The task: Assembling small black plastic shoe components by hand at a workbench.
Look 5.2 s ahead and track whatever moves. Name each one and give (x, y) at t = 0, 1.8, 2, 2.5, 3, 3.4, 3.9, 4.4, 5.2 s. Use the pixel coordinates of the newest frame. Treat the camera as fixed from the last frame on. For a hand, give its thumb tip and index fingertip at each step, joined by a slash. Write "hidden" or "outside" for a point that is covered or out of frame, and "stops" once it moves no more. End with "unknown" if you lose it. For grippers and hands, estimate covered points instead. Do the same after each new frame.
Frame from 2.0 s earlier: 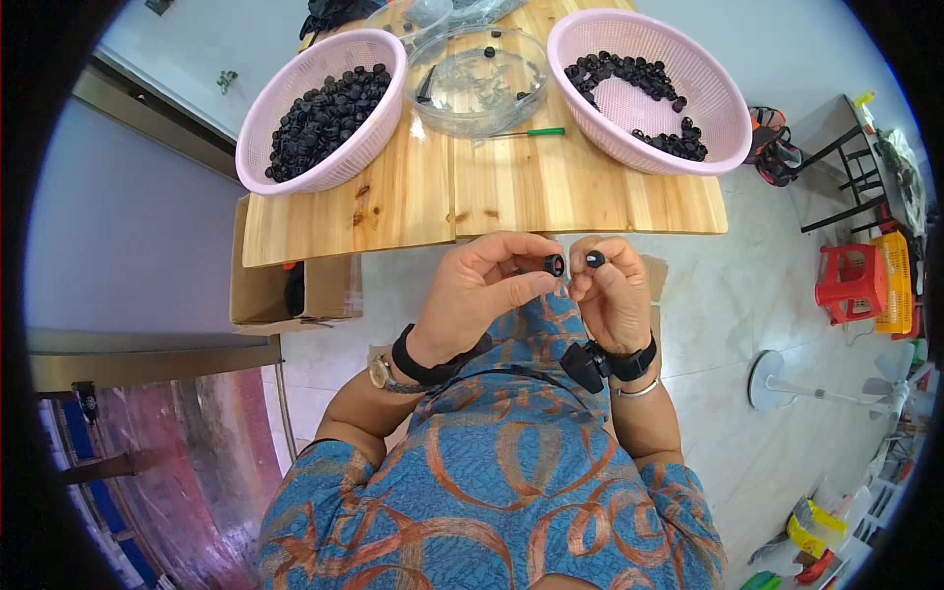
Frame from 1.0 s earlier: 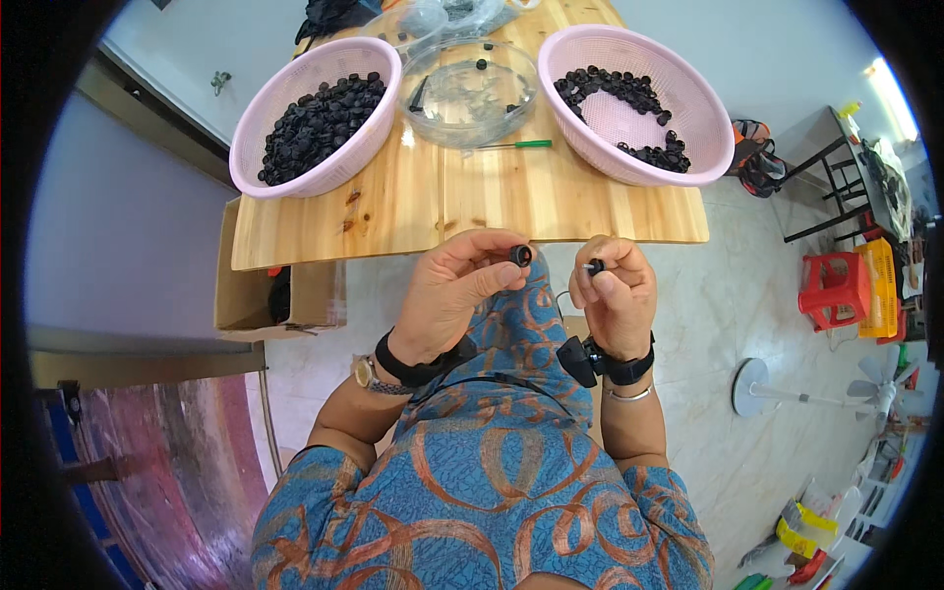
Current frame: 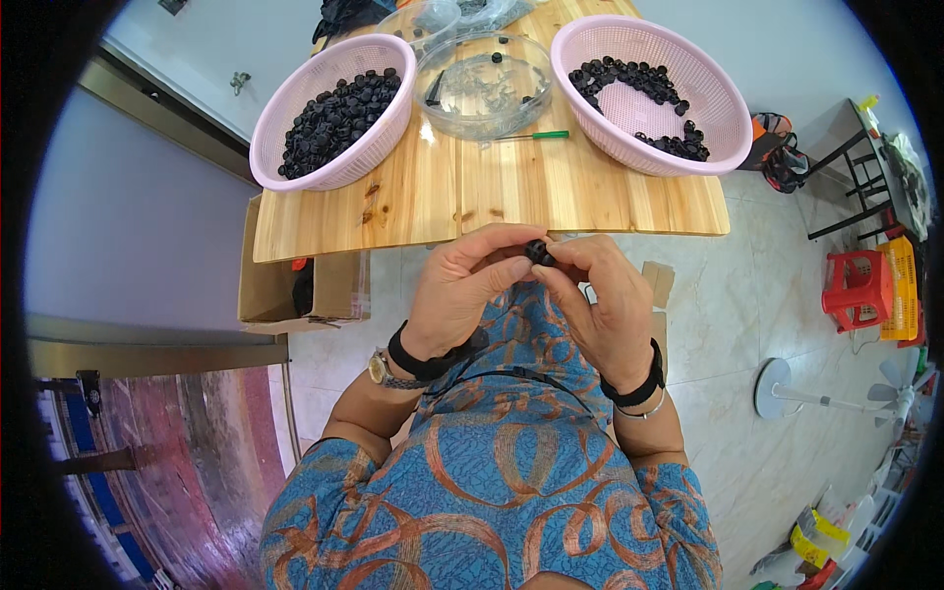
black cylindrical plastic housing: (535, 251) (556, 256) (556, 258) (542, 251) (563, 252) (567, 254) (569, 252) (549, 243) (553, 250)
black plastic plunger with spring: (547, 260) (596, 264) (581, 265) (576, 257) (577, 257) (577, 261) (584, 262) (573, 260) (566, 259)
left hand: (523, 266)/(536, 230) (534, 261)/(554, 239) (535, 263)/(553, 239) (524, 257)/(536, 236) (553, 268)/(558, 238) (557, 269)/(562, 242) (556, 264)/(565, 239) (528, 243)/(548, 227) (540, 260)/(548, 234)
right hand: (543, 275)/(559, 251) (599, 274)/(595, 250) (576, 280)/(585, 256) (579, 270)/(576, 248) (584, 270)/(578, 248) (583, 273)/(577, 251) (590, 273)/(584, 252) (572, 273)/(581, 251) (570, 275)/(584, 257)

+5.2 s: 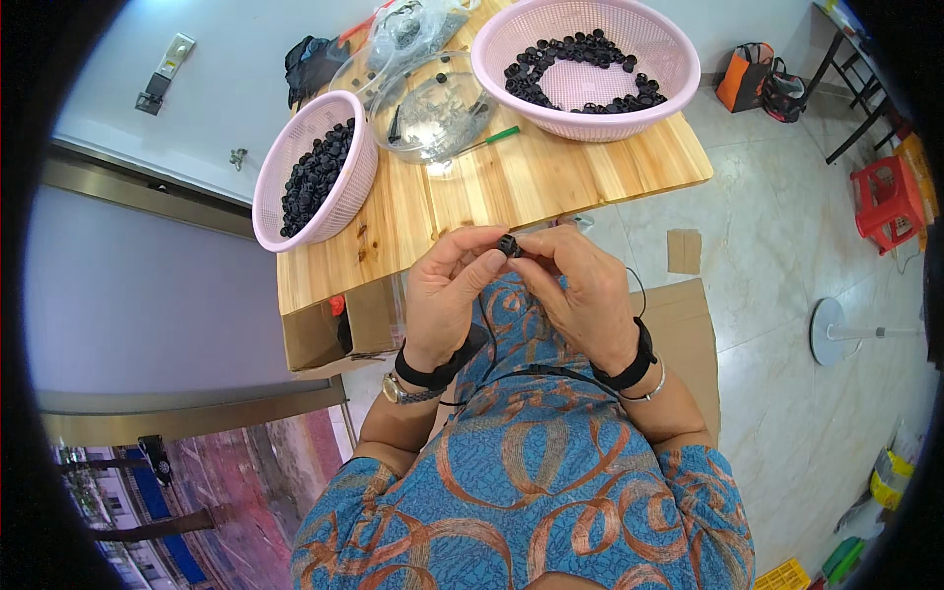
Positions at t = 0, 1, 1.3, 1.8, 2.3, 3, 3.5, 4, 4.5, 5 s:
black cylindrical plastic housing: (506, 245) (505, 256) (512, 278) (510, 282) (497, 257) (473, 281) (449, 270) (451, 262) (428, 259) (444, 274)
black plastic plunger with spring: (515, 251) (510, 259) (518, 277) (515, 282) (500, 257) (477, 280) (454, 270) (443, 264) (432, 258) (450, 271)
left hand: (495, 258)/(499, 231) (493, 266)/(501, 243) (499, 283)/(511, 263) (497, 287)/(506, 270) (485, 267)/(492, 247) (458, 261)/(487, 275) (425, 258)/(471, 258) (427, 253)/(456, 262) (406, 250)/(444, 261) (416, 258)/(452, 273)
right hand: (524, 265)/(531, 245) (518, 275)/(523, 253) (519, 298)/(535, 263) (512, 305)/(528, 273) (500, 282)/(517, 257) (476, 300)/(468, 265) (454, 296)/(443, 257) (452, 278)/(444, 250) (443, 274)/(437, 246) (452, 292)/(443, 258)

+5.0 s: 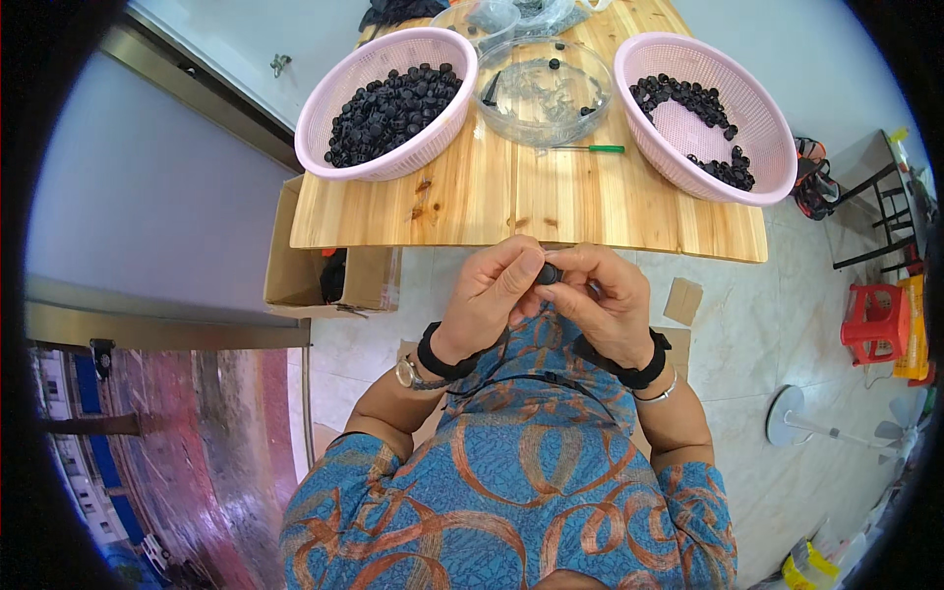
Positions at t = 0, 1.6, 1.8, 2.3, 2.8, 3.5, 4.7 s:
left hand: (527, 249)/(550, 275) (504, 274)/(526, 266) (491, 247)/(511, 251) outside (424, 37)/(433, 30) (472, 52)/(478, 49) (349, 122)/(362, 114)
right hand: (546, 296)/(548, 258) (535, 286)/(522, 266) (519, 255)/(507, 232) (531, 213)/(531, 187) (563, 226)/(567, 203) (570, 223)/(566, 207) (698, 140)/(698, 129)

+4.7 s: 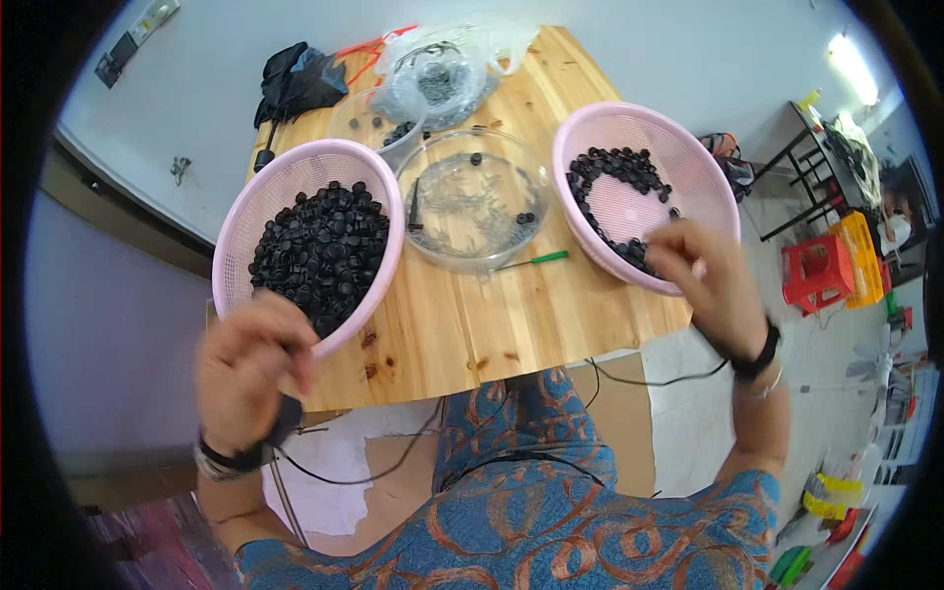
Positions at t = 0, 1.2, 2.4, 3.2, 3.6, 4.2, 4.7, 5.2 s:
black plastic plunger cap: hidden (498, 412) (438, 415) (470, 371) (497, 379) (541, 391) (664, 352) (749, 348)
small metal spring: hidden hidden hidden (481, 367) (496, 392) (542, 390) (664, 351) (750, 346)
left hand: (282, 354)/(291, 333) (487, 415)/(495, 402) (424, 418)/(435, 405) (458, 387)/(461, 362) unknown
right hand: (658, 258)/(656, 243) (474, 192)/(477, 175) (457, 213)/(454, 208) (494, 352)/(485, 345) (508, 395)/(504, 386) (551, 406)/(549, 378) (664, 369)/(670, 338) (751, 359)/(753, 336)

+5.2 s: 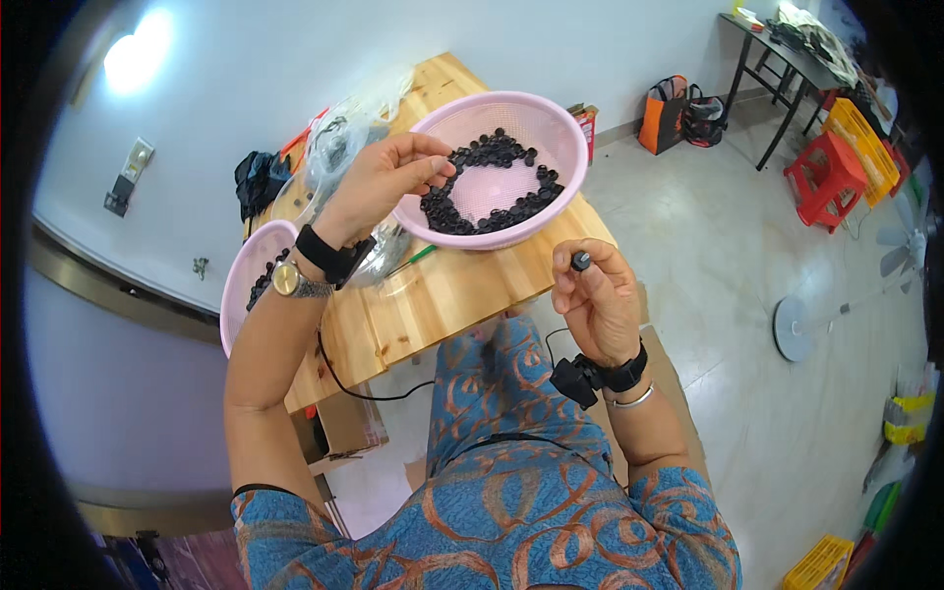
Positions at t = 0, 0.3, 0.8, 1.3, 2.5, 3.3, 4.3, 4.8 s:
black plastic plunger cap: (581, 261) (619, 257) (628, 267) (627, 253) (631, 268) (498, 326) (446, 343) (455, 348)
small metal spring: (581, 258) (621, 253) (629, 266) (628, 252) (632, 267) (485, 328) (441, 341) hidden
black cylindrical plastic housing: hidden hidden hidden hidden (528, 156) (457, 318) (445, 336) (455, 340)
left hand: (439, 160)/(450, 154) (532, 243)/(544, 228) (473, 184)/(479, 172) (473, 151)/(472, 149) (519, 154)/(517, 152) (449, 336)/(449, 298) (423, 340)/(443, 316) (439, 349)/(451, 325)
right hand: (592, 272)/(580, 246) (625, 270)/(619, 238) (629, 282)/(627, 250) (631, 265)/(627, 237) (639, 282)/(630, 250) (501, 342)/(498, 313) (461, 354)/(455, 335) (469, 360)/(472, 344)

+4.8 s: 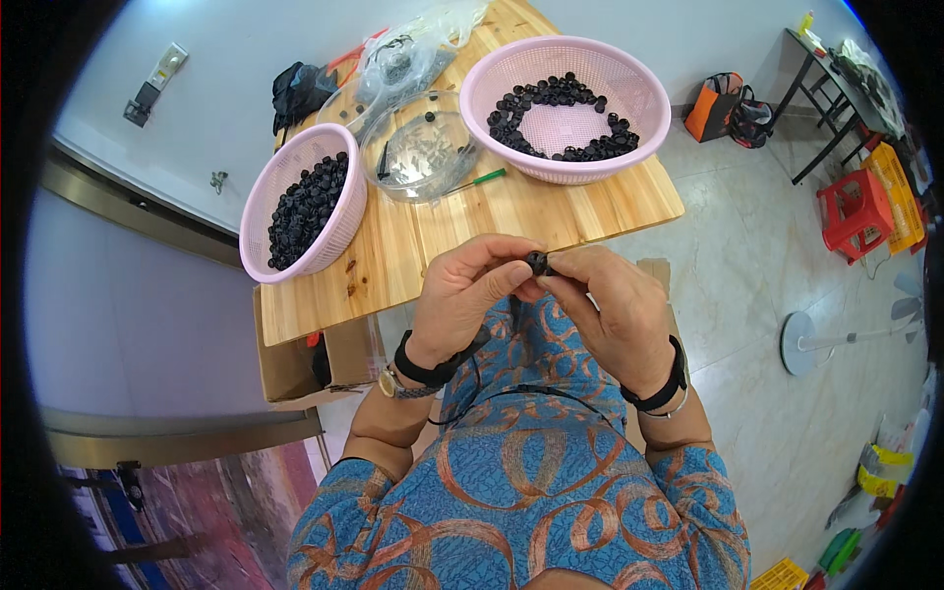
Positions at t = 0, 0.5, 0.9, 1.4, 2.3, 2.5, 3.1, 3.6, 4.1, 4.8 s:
black plastic plunger cap: (546, 267) (542, 278) (541, 270) (539, 271) (543, 289) (538, 298) (556, 334) (546, 310) (364, 244) hidden
black cylindrical plastic housing: (537, 263) (535, 275) (533, 268) (530, 268) (535, 288) (532, 297) (552, 333) (545, 310) (362, 245) hidden
left hand: (520, 268)/(533, 246) (522, 279)/(533, 264) (522, 274)/(530, 258) (515, 280)/(522, 256) (522, 301)/(530, 276) (520, 302)/(532, 286) (537, 328)/(548, 325) (527, 310)/(540, 309) (357, 257)/(361, 236) (364, 285)/(352, 265)
right hand: (556, 284)/(568, 265) (563, 295)/(562, 277) (553, 285)/(554, 267) (548, 285)/(550, 268) (557, 303)/(563, 283) (550, 312)/(555, 287) (563, 356)/(566, 323) (555, 337)/(546, 300) (513, 321)/(506, 295) (400, 304)/(393, 282)

